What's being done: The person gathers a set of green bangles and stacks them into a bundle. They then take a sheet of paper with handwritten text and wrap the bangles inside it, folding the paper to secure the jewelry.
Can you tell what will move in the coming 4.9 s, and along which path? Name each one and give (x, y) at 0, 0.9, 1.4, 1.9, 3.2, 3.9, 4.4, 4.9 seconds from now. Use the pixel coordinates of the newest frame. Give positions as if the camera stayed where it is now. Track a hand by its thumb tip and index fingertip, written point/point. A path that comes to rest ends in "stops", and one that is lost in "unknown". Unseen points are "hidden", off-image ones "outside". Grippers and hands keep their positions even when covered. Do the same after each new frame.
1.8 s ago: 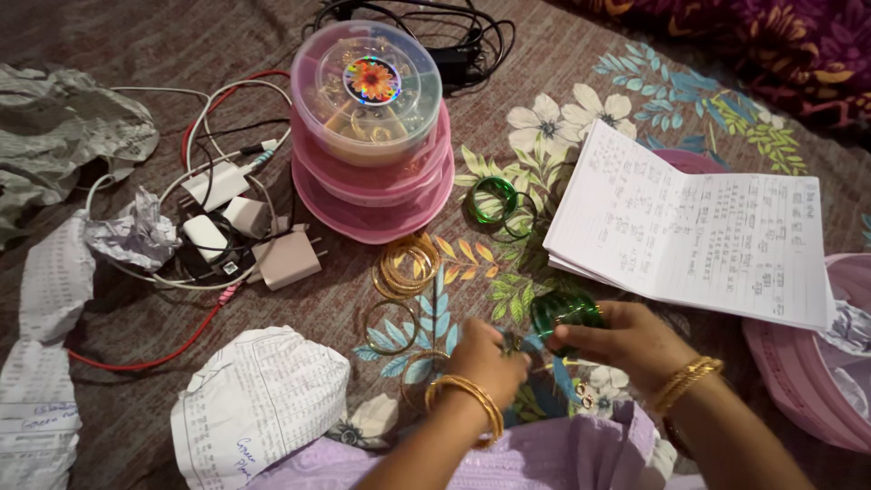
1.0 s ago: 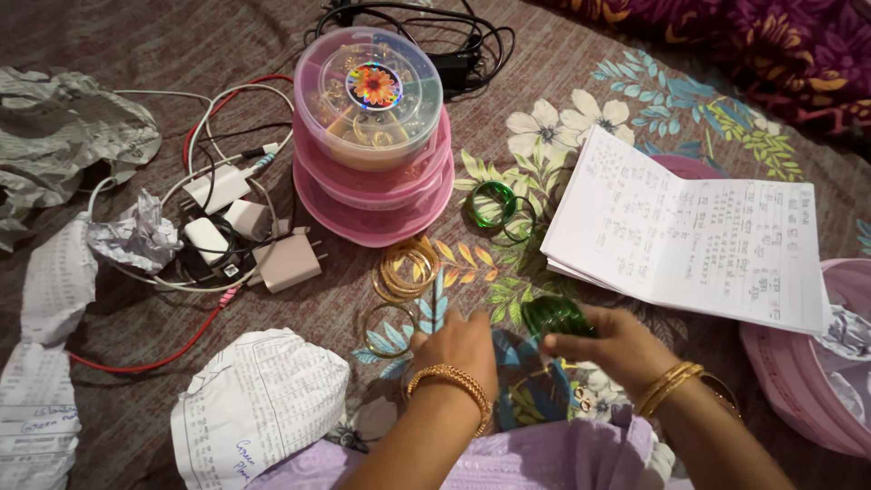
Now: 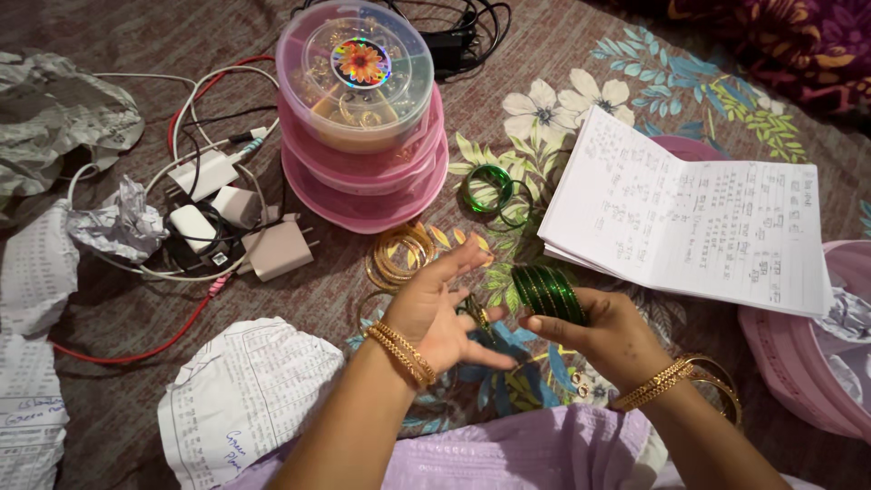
stack of green bangles: (548, 295) (520, 343) (510, 328) (490, 304) (478, 295) (490, 302) (498, 309) (505, 311)
thin green and gold bangles: (479, 320) (488, 271) (478, 261) (464, 245) (452, 240) (466, 248) (474, 255) (474, 261)
few green glass bangles: hidden hidden hidden hidden (520, 305) (556, 324) stops
left hand: (466, 241)/(485, 252) (378, 229)/(467, 208) (364, 218)/(460, 198) (347, 215)/(444, 176) (341, 210)/(434, 174) (363, 210)/(454, 182) (386, 218)/(466, 195) (385, 218)/(468, 196)
right hand: (533, 323)/(531, 322) (513, 405)/(505, 393) (501, 398)/(485, 358) (515, 370)/(501, 321) (542, 329)/(539, 325) (555, 301)/(541, 295) (502, 341)/(500, 343) (515, 337)/(516, 344)

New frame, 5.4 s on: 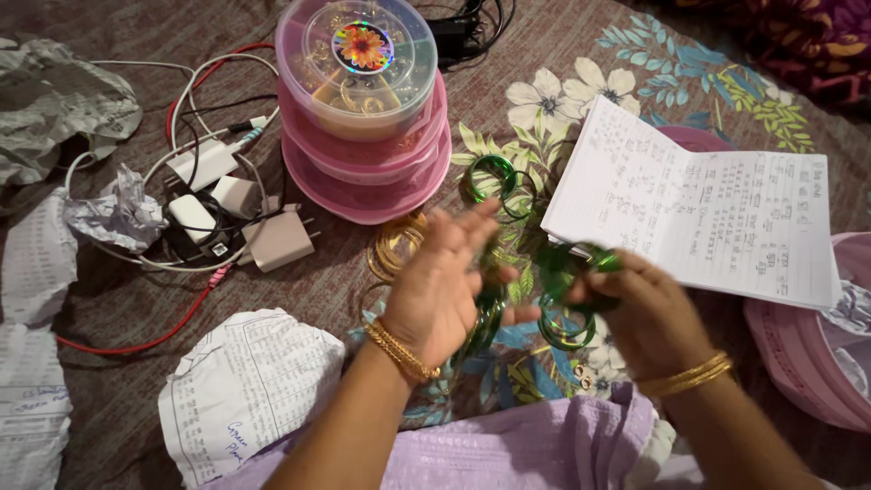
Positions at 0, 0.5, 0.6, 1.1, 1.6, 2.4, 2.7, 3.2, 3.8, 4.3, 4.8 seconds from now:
stack of green bangles: (574, 275) (565, 284) (562, 284) (554, 280) (578, 270) (548, 292) (542, 315) (544, 316) (527, 316) (513, 303) (457, 270)
left hand: (444, 223)/(499, 207) (523, 309)/(545, 252) (521, 323)/(539, 254) (519, 308)/(525, 262) (514, 297)/(520, 250) (499, 295)/(495, 235) (484, 266)/(483, 217) (479, 240)/(482, 221) (431, 226)/(468, 209) (392, 208)/(442, 187) (356, 197)/(414, 183)
right hand: (609, 272)/(594, 278) (580, 301)/(553, 286) (577, 305)/(553, 290) (552, 318)/(542, 290) (588, 271)/(582, 261) (555, 289)/(544, 287) (554, 335)/(543, 331) (550, 328)/(540, 326) (525, 364)/(511, 357) (515, 348)/(500, 327) (535, 319)/(538, 270)

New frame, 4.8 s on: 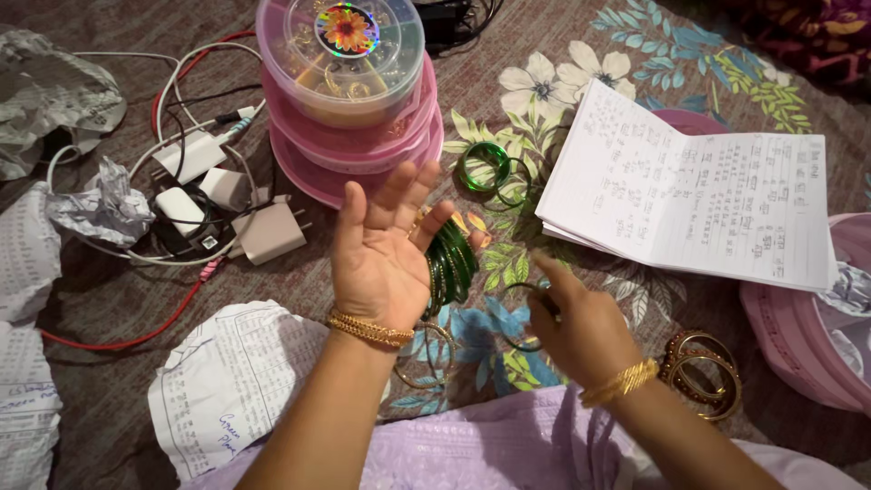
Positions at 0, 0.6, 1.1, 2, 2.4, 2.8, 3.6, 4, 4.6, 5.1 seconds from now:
stack of green bangles: (450, 261) (475, 304) (481, 308) (522, 291) (535, 286) (516, 297) (494, 264) (489, 255) (482, 259) (511, 287)
small set of green bangles: hidden hidden hidden hidden hidden hidden (524, 270) (541, 293) (499, 325) (505, 330)
left hand: (348, 188)/(407, 173) (433, 214)/(493, 204) (405, 205)/(488, 185) (441, 224)/(542, 326) (490, 239)/(494, 279) (505, 253)/(508, 275) (515, 290)/(471, 213) (513, 281)/(474, 197) (502, 260)/(471, 203) (474, 211)/(499, 226)
right hand: (531, 311)/(534, 262) (538, 291)/(535, 296) (532, 282)/(519, 301) (528, 314)/(498, 298) (537, 289)/(533, 283) (503, 335)/(508, 296) (520, 306)/(518, 305) (531, 290)/(528, 299) (503, 364)/(493, 334) (524, 333)/(511, 251)

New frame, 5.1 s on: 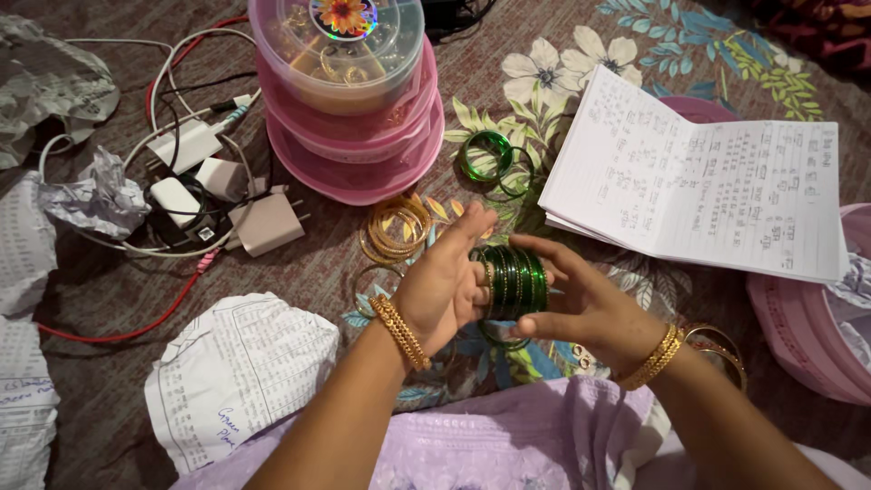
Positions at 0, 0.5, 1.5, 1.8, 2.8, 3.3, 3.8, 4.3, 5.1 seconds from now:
left hand: (473, 204)/(499, 219) (528, 294)/(509, 210) (507, 300)/(514, 211) (508, 300)/(514, 213) (509, 303)/(524, 219) (526, 292)/(530, 225) (514, 278)/(525, 219) (500, 268)/(513, 217) (503, 272)/(515, 214)
right hand: (525, 328)/(511, 244) (520, 331)/(513, 247) (529, 323)/(518, 243) (525, 323)/(515, 248) (524, 325)/(516, 254) (526, 322)/(519, 249) (527, 319)/(524, 231) (539, 299)/(532, 295) (545, 284)/(542, 278)

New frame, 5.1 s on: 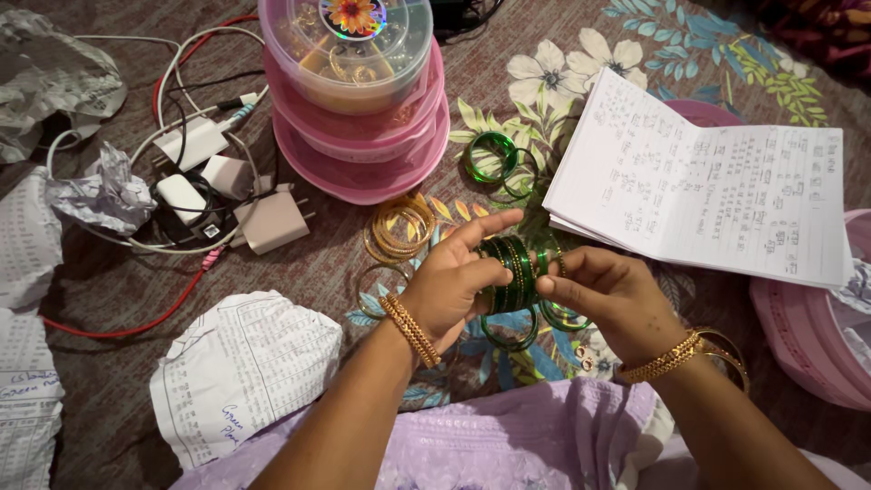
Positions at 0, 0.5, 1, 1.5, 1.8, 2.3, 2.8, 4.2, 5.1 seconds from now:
stack of green bangles: (510, 272) (519, 272) (532, 294) (558, 300) (560, 288) (561, 287) (568, 275) (523, 262) (521, 264)
left hand: (507, 273)/(520, 215) (514, 286)/(533, 224) (502, 263)/(512, 241) (529, 292)/(530, 289) (528, 288)/(518, 284) (523, 283)/(516, 272) (491, 252)/(482, 226) (523, 306)/(519, 209) (515, 287)/(513, 209)
right hand: (549, 285)/(545, 279) (522, 307)/(510, 291) (541, 325)/(531, 305) (550, 311)/(553, 287) (574, 288)/(554, 258) (569, 280)/(552, 257) (572, 259)/(561, 264) (528, 304)/(517, 281) (530, 301)/(518, 286)

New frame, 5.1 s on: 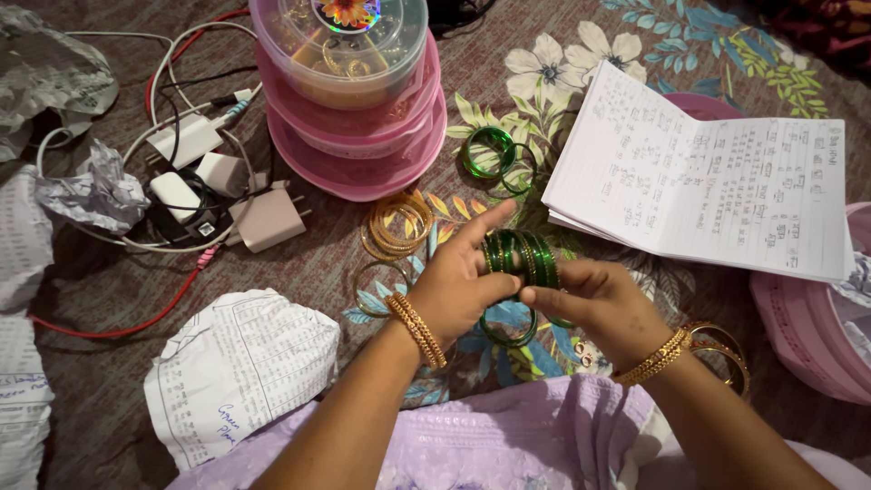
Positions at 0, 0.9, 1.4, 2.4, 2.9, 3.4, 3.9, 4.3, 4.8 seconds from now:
stack of green bangles: (520, 260) (540, 289) (546, 282) (542, 284) (510, 280) (484, 246) (491, 246) stops
single dark green bangle: hidden hidden hidden (528, 278) (517, 290) (529, 286) (552, 282) (557, 280) hidden
left hand: (514, 284)/(512, 205) (513, 267)/(514, 240) (507, 259)/(499, 233) (524, 282)/(513, 275) (504, 228)/(499, 232) (512, 266)/(487, 206) (514, 270)/(495, 202) (513, 272)/(498, 208) (510, 273)/(496, 210)
right hand: (529, 298)/(517, 283) (548, 286)/(541, 271) (560, 271)/(549, 268) (561, 250)/(535, 283) (541, 268)/(504, 283) (529, 291)/(511, 274) (572, 250)/(569, 266) (588, 239)/(578, 243) (542, 281)/(532, 268)

